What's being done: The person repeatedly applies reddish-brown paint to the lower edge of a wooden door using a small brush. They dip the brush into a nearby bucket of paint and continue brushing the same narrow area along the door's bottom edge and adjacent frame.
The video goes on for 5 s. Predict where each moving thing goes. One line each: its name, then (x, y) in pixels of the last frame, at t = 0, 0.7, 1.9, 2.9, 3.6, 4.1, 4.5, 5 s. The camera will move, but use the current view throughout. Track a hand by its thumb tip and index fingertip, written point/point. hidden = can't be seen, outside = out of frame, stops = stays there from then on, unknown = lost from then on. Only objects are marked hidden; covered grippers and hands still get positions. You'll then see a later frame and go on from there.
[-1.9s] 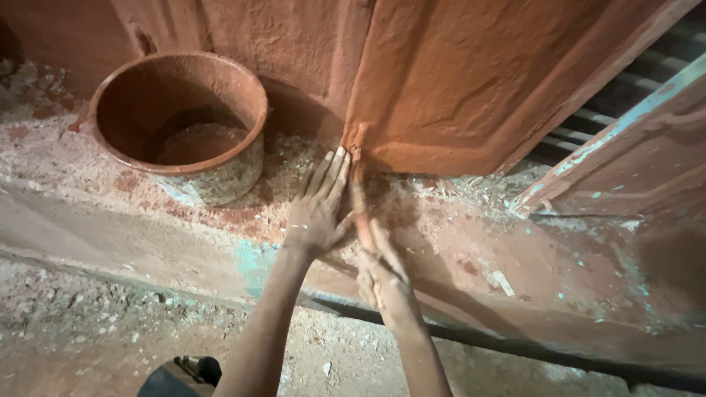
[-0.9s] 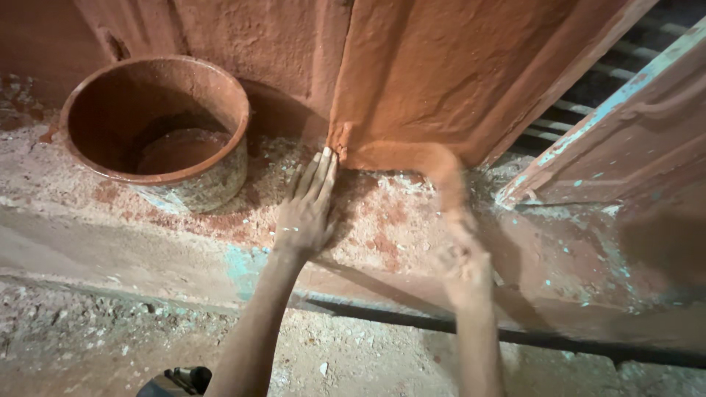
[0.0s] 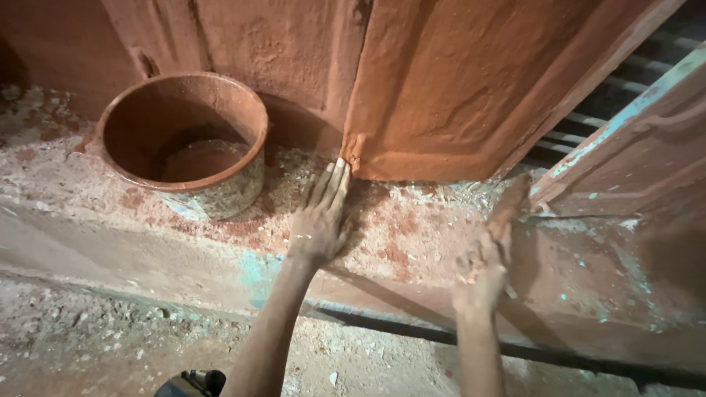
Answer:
wooden-handled paintbrush: (503, 215) (495, 201) (373, 218) (331, 181) (248, 170) (234, 167) (247, 118) (289, 163)
left hand: (353, 217)/(343, 169) (357, 215)/(343, 168) (352, 215)/(340, 168) (361, 224)/(353, 186) (362, 218)/(344, 167) (359, 216)/(339, 171) (357, 216)/(338, 177) (364, 226)/(342, 204)
right hand: (480, 236)/(490, 216) (485, 236)/(491, 218) (391, 273)/(396, 233) (356, 216)/(353, 166) (257, 162)/(240, 168) (233, 175)/(214, 175) (277, 127)/(257, 116) (328, 191)/(313, 185)

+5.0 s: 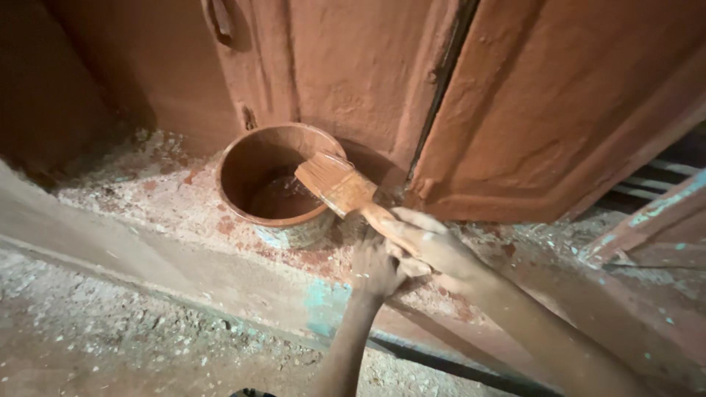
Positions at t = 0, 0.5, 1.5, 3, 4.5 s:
wooden-handled paintbrush: (353, 196) (430, 236) (513, 260) (504, 244) (497, 224)
left hand: (418, 259)/(396, 234) (407, 245)/(381, 204) (408, 246)/(387, 195) (410, 250)/(386, 197) (398, 243)/(380, 194)
right hand: (389, 225)/(374, 217) (449, 294)/(443, 266) (492, 283)/(515, 260) (514, 295)/(504, 276) (475, 269)/(487, 248)

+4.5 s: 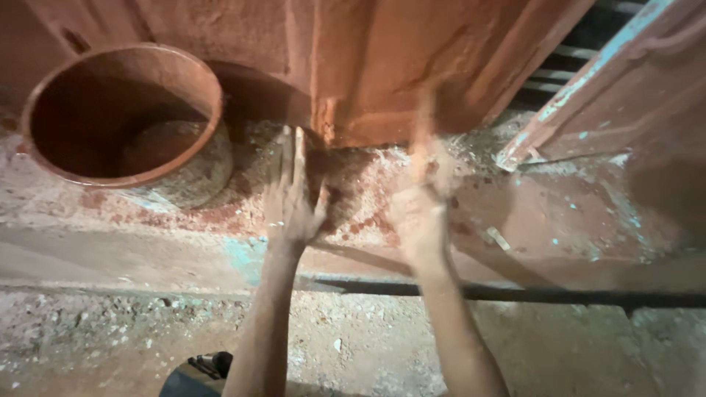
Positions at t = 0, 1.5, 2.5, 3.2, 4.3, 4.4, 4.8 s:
wooden-handled paintbrush: (422, 143) (351, 182) (388, 45) (394, 121) outside outside (448, 157)
left hand: (327, 182)/(296, 131) (326, 183)/(293, 124) (343, 166)/(313, 83) (335, 107)/outside (381, 99)/outside (380, 100)/outside (414, 124)/(423, 29)
right hand: (407, 194)/(416, 170) (367, 236)/(359, 179) (395, 65)/(396, 16) (408, 118)/(400, 85) outside outside (466, 170)/(452, 135)

